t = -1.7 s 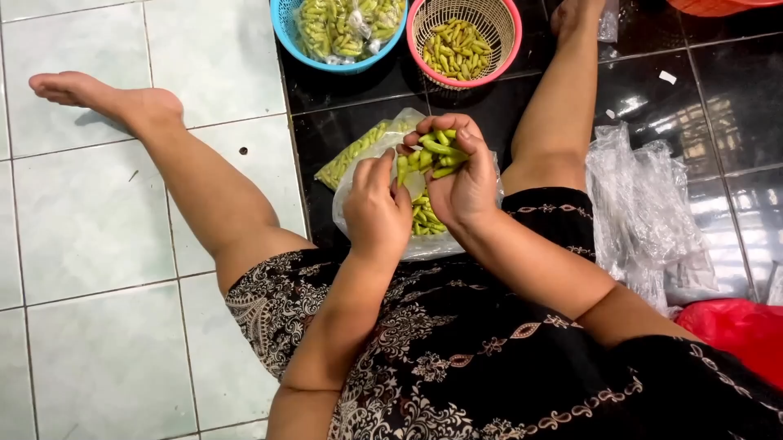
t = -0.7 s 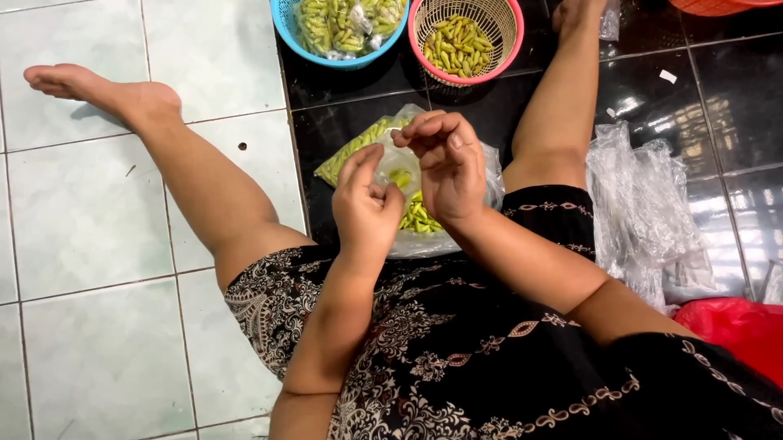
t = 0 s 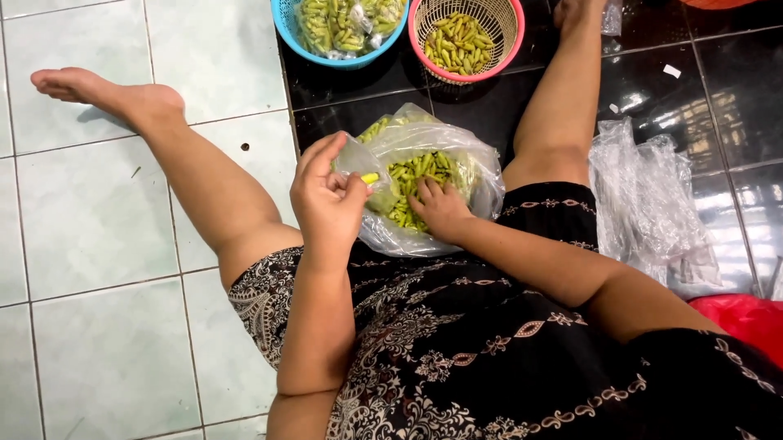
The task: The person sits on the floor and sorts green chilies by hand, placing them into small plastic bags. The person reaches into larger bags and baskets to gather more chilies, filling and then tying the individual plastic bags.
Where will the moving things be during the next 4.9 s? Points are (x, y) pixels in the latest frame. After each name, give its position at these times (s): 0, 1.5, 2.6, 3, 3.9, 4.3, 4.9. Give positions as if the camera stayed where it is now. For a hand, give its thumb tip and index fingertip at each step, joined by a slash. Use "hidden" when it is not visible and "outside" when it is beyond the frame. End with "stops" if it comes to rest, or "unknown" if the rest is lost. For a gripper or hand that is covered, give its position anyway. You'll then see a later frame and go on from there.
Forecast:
small clear plastic bag: (367, 175) (382, 179) (412, 181) (414, 165) (392, 159) (395, 150) (391, 158)
handful of green chilies: (428, 186) (442, 187) (449, 177) (435, 154) hidden hidden hidden
left hand: (352, 180)/(341, 135) (369, 186)/(378, 150) (415, 185)/(418, 146) (414, 172)/(415, 135) (375, 145)/(377, 103) (375, 139)/(376, 94) (372, 145)/(372, 104)
right hand: (431, 218)/(412, 194) (461, 151)/(428, 155) (501, 132)/(433, 138) (492, 110)/(432, 120) (576, 71)/(592, 40) outside outside

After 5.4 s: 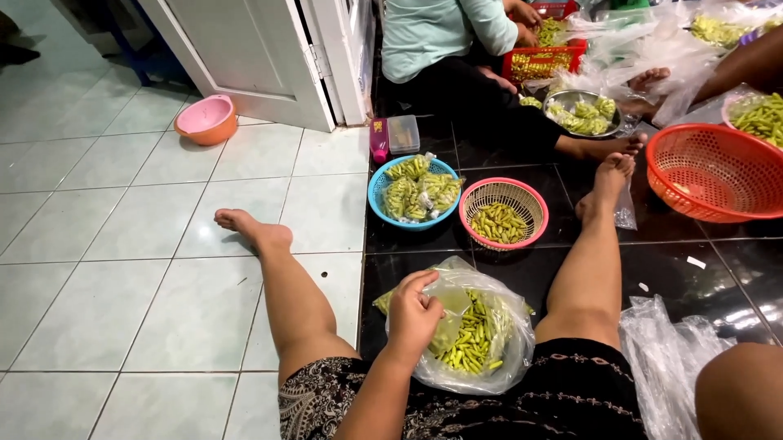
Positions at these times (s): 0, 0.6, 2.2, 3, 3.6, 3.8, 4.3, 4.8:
small clear plastic bag: (448, 318) (440, 305) (478, 285) (470, 287) (469, 294) (457, 295) (453, 279) (535, 259)
left hand: (433, 307)/(437, 275) (429, 297)/(436, 268) (462, 303)/(443, 260) (481, 263)/(488, 268) (494, 301)/(491, 288) (476, 301)/(476, 290) (472, 264)/(465, 258) (552, 202)/(542, 206)
right hand: (613, 164)/(623, 151) (602, 168)/(604, 167) (473, 260)/(460, 266) unknown

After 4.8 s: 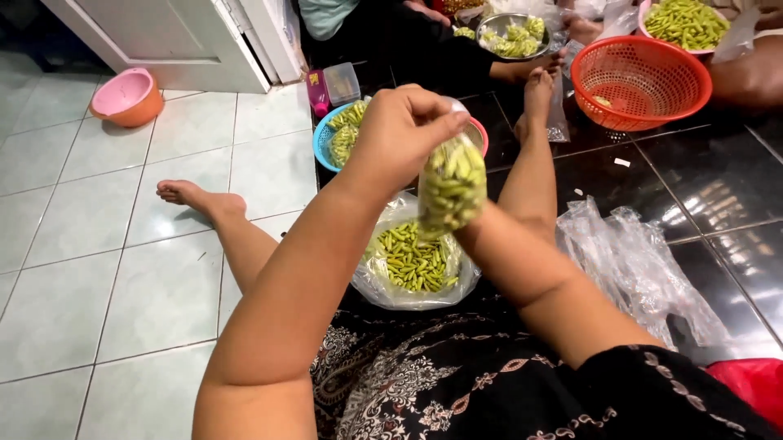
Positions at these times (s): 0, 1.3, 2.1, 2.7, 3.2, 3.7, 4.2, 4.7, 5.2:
small clear plastic bag: (451, 181) (435, 239) (446, 247) (433, 251) (429, 258) (424, 256) (423, 273) (456, 222) (367, 97)
left hand: (456, 123)/(450, 129) (438, 213)/(434, 209) (453, 242)/(445, 230) (419, 227)/(420, 226) (419, 238)/(420, 230) (424, 261)/(421, 242) (431, 253)/(427, 254) (309, 245)/(306, 235) (312, 241)/(315, 240)
right hand: (448, 115)/(437, 113) (450, 190)/(453, 185) (451, 231)/(437, 214) (436, 229)/(433, 229) (427, 237)/(424, 231) (426, 245)/(427, 245) (427, 253)/(433, 254) (466, 195)/(468, 200) (385, 72)/(385, 73)

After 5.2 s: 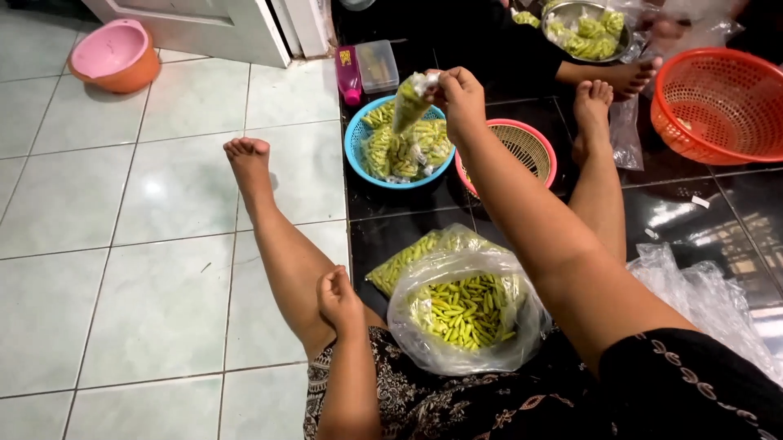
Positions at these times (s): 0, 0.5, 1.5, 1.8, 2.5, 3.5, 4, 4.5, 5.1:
small clear plastic bag: hidden hidden (681, 300) (694, 289) (548, 300) (534, 319) (489, 269) (489, 317) (482, 317)
left hand: (342, 272)/(345, 271) (339, 268)/(344, 265) (339, 257)/(344, 258) (349, 256)/(350, 256) (547, 421)/(526, 394) (494, 377)/(500, 371) (444, 337)/(444, 326) (525, 382)/(507, 365) (482, 352)/(485, 351)
right hand: (445, 80)/(444, 82) (613, 215)/(604, 215) (654, 307)/(668, 303) (689, 290)/(688, 288) (555, 280)/(528, 280) (568, 207)/(571, 199) (573, 239)/(575, 238) (533, 347)/(527, 332) (513, 362)/(514, 354)

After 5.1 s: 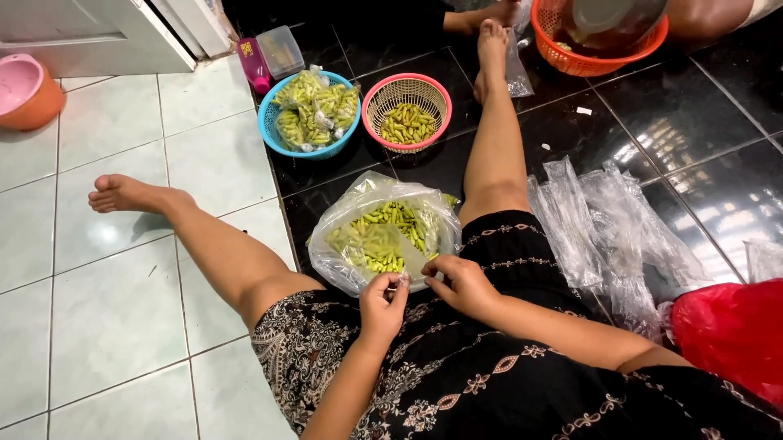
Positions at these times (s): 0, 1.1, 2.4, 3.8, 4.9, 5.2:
small clear plastic bag: (398, 251) (404, 254) (405, 275) (328, 269) (341, 276) (348, 271)
large open plastic bag of chilies: (383, 236) (383, 236) (383, 236) (409, 249) (404, 218) (410, 238)
left hand: (405, 281)/(407, 279) (418, 288)/(413, 289) (391, 273)/(388, 268) (312, 287)/(315, 278) (324, 287)/(330, 285) (329, 283)/(336, 279)
right hand: (430, 282)/(428, 274) (434, 261)/(432, 259) (413, 279)/(414, 264) (362, 254)/(362, 244) (421, 282)/(423, 284) (427, 303)/(431, 297)

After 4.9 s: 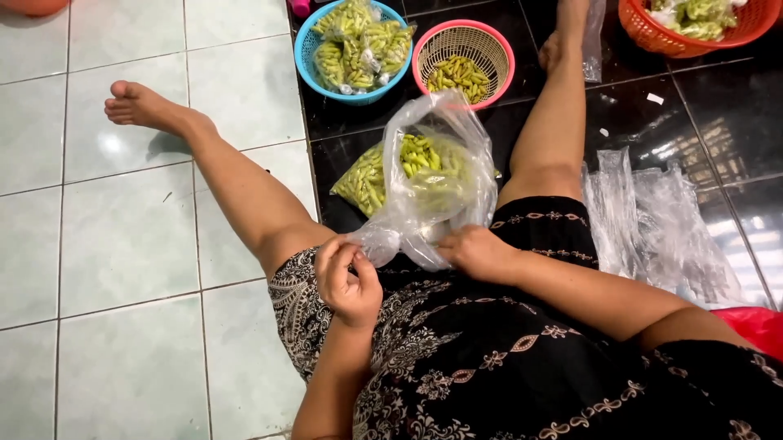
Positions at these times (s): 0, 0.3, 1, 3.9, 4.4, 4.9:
small clear plastic bag: (377, 241) (384, 236) (395, 235) hidden hidden (374, 228)
large open plastic bag of chilies: (437, 181) (439, 203) (403, 195) (369, 201) stops
blue plastic basket: (354, 53) (354, 53) (354, 53) outside outside outside
right hand: (445, 251)/(446, 253) (448, 274)/(452, 269) (399, 182)/(398, 174) outside outside outside

